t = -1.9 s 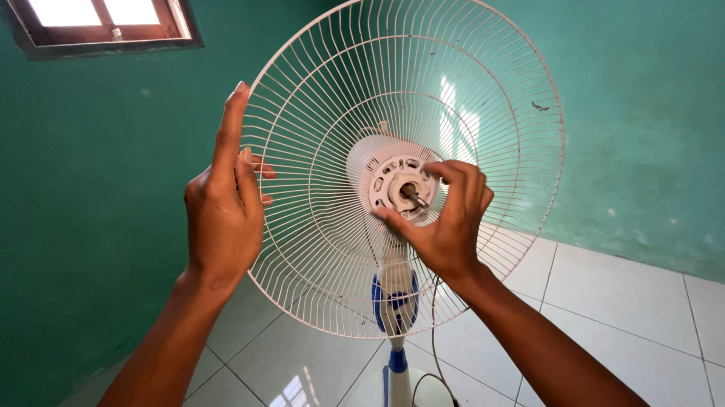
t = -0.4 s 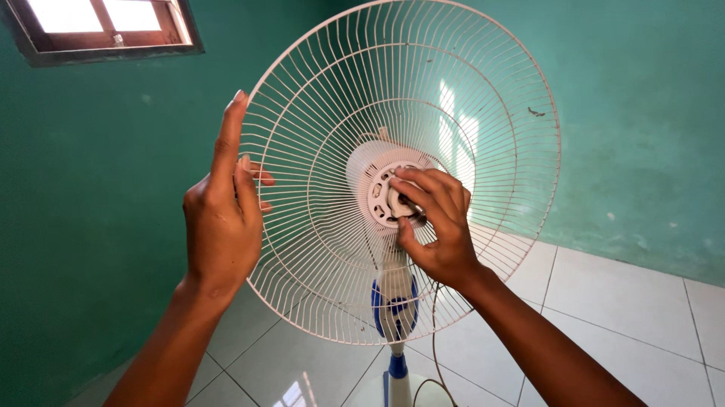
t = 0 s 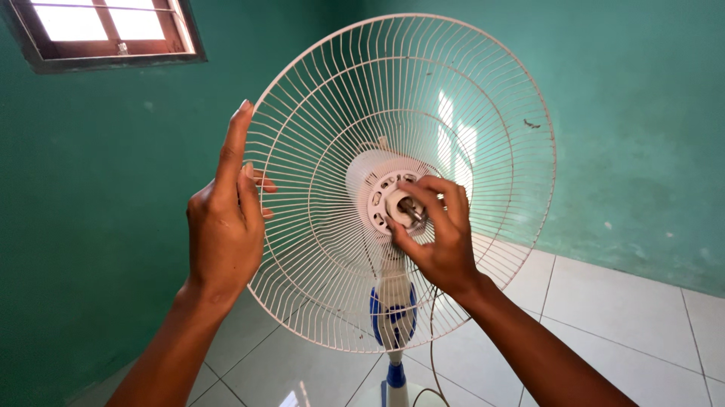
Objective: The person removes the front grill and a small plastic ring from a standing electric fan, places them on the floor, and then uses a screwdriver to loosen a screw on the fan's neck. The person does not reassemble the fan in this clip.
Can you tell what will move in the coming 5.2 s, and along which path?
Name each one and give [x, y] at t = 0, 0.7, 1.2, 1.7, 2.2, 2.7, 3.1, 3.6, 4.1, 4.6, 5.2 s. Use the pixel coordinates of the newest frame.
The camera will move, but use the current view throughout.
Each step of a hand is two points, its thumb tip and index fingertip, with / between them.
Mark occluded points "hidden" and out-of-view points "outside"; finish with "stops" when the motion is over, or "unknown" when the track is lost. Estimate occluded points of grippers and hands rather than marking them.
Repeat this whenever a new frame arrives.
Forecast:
small white plastic ring nut: [406, 207] [408, 204] [401, 202] [402, 204] [407, 200] [419, 208] [410, 178] [402, 125] outside outside hidden
left hand: [253, 168]/[237, 111] [262, 179]/[237, 113] [363, 267]/[371, 211] [389, 248]/[377, 189] [400, 228]/[396, 160] [401, 231]/[393, 160] [394, 219]/[379, 165] [388, 193]/[381, 162] outside [294, 31]/[314, 58] unknown
right hand: [392, 224]/[402, 183] [395, 225]/[405, 185] [383, 222]/[389, 183] [377, 219]/[407, 180] [393, 219]/[409, 180] [393, 244]/[424, 185] [399, 209]/[432, 154] [390, 188]/[433, 115] outside [342, 22]/outside unknown

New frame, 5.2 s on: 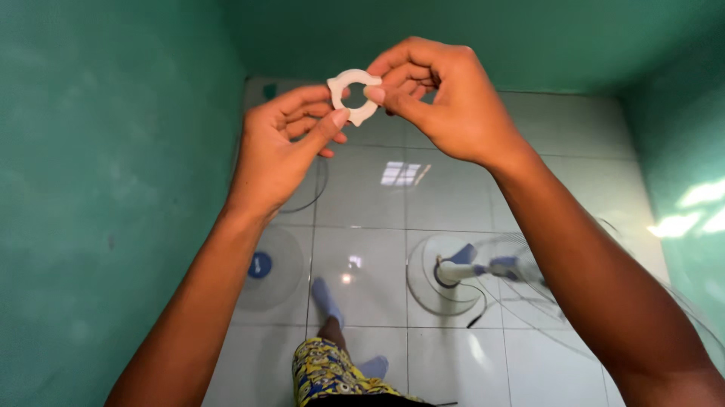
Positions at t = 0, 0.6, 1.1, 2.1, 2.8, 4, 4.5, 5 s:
small white plastic ring nut: [355, 96] [260, 143] [266, 175] [273, 200] [271, 194] stops
left hand: [341, 115]/[343, 96] [219, 129]/[217, 125] [234, 154]/[230, 150] [257, 185]/[249, 176] [242, 169]/[237, 162] [274, 53]/[276, 33] [390, 148]/[407, 129] [397, 240]/[425, 204]
right hand: [369, 93]/[373, 77] [232, 112]/[233, 108] [241, 137]/[241, 140] [262, 175]/[261, 174] [287, 146]/[287, 149] [425, 98]/[445, 69] [463, 199]/[492, 184] [501, 326]/[556, 324]

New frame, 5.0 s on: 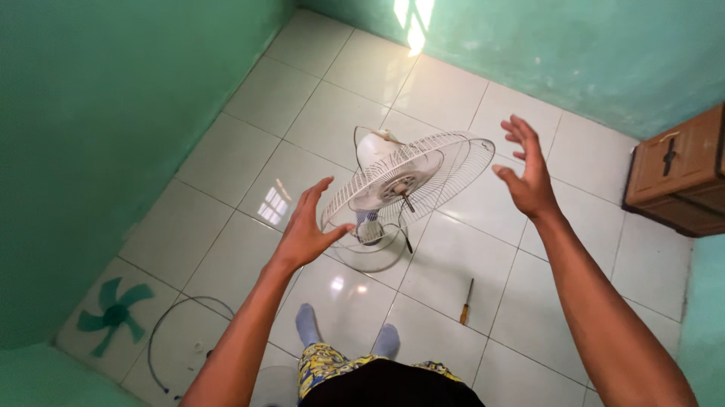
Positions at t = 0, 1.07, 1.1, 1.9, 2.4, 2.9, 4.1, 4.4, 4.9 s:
white wire fan grill: [402, 185] [419, 190] [418, 188] [421, 190] [422, 192] [419, 199] [318, 228] [241, 236] [135, 283]
left hand: [354, 229]/[330, 176] [341, 226]/[344, 207] [341, 226]/[344, 208] [343, 225]/[346, 204] [345, 224]/[349, 205] [343, 227]/[345, 211] [208, 253]/[214, 239] [100, 283]/[129, 271] [64, 389]/[99, 362]
right hand: [493, 168]/[516, 116] [499, 162]/[500, 166] [499, 161]/[500, 167] [504, 162]/[502, 164] [505, 164]/[504, 162] [505, 171]/[503, 166] [412, 161]/[413, 158] [317, 123]/[321, 124] [98, 84]/[118, 138]

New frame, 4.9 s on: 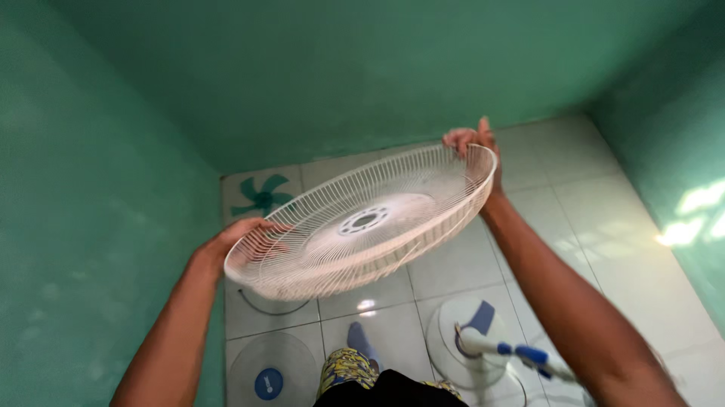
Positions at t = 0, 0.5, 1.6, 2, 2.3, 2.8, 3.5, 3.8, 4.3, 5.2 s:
white wire fan grill: [362, 220] [302, 161] [323, 172] [324, 175] [320, 174] [337, 222] stops
left hand: [272, 223]/[292, 228] [215, 194]/[229, 208] [294, 190]/[284, 186] [297, 191]/[288, 188] [296, 190]/[285, 186] [292, 178]/[293, 178] [349, 164]/[356, 161] [394, 209]/[403, 207] [443, 317]/[452, 319] outside
right hand: [491, 116]/[460, 149] [391, 117]/[379, 120] [352, 163]/[360, 165] [352, 167]/[362, 168] [346, 171]/[355, 167] [349, 169]/[351, 169] [394, 182]/[403, 176] [425, 255]/[437, 250] [449, 365]/[462, 364] outside

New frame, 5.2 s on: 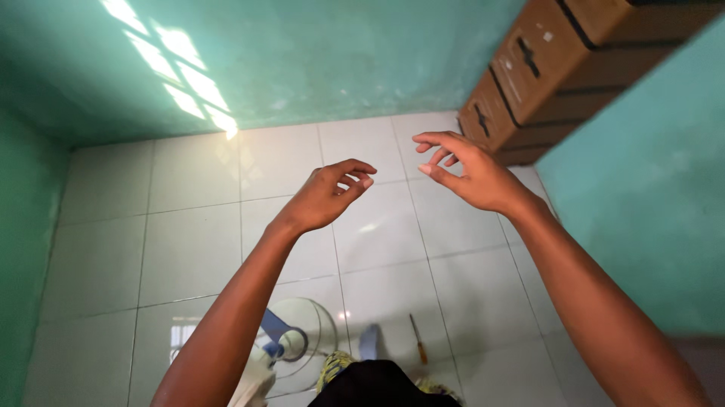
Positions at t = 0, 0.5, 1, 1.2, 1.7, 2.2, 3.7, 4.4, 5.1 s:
screwdriver with amber handle: [418, 340] [418, 340] [418, 340] [418, 340] [418, 340] [418, 340] outside outside outside
left hand: [371, 182]/[372, 174] [338, 134]/[334, 129] [150, 326]/[144, 316] outside outside outside outside outside outside
right hand: [425, 170]/[419, 141] [393, 100]/[376, 80] [171, 237]/[136, 231] outside outside outside outside outside outside

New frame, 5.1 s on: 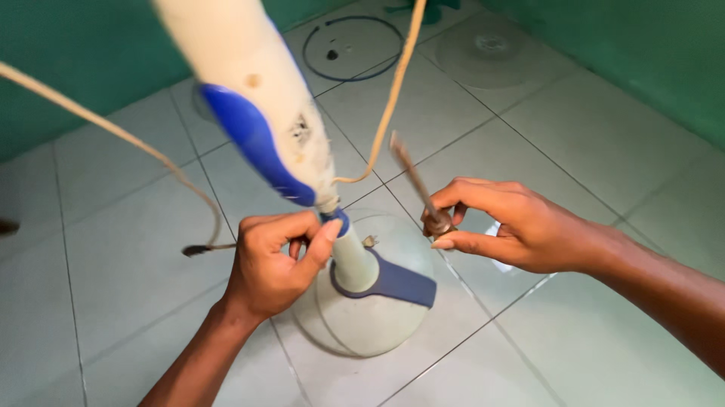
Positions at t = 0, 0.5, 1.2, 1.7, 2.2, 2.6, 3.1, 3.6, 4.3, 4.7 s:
screwdriver with amber handle: [425, 198] [449, 213] [440, 203] [446, 208] [455, 218] [452, 219] [453, 222] [454, 217] [468, 219] [464, 226]
left hand: [337, 226]/[315, 249] [421, 231]/[409, 200] [384, 195]/[407, 191] [393, 197]/[412, 194] [401, 206]/[413, 202] [399, 205]/[410, 200] [399, 208]/[412, 202] [354, 223]/[342, 224] [356, 159]/[349, 159] [354, 159]/[348, 162]
right hand: [445, 252]/[431, 217] [470, 225]/[454, 216] [471, 190]/[462, 211] [480, 194]/[445, 199] [482, 204]/[445, 207] [479, 204]/[443, 208] [482, 206]/[441, 211] [482, 205]/[447, 213] [487, 208]/[449, 220] [482, 211]/[448, 222]

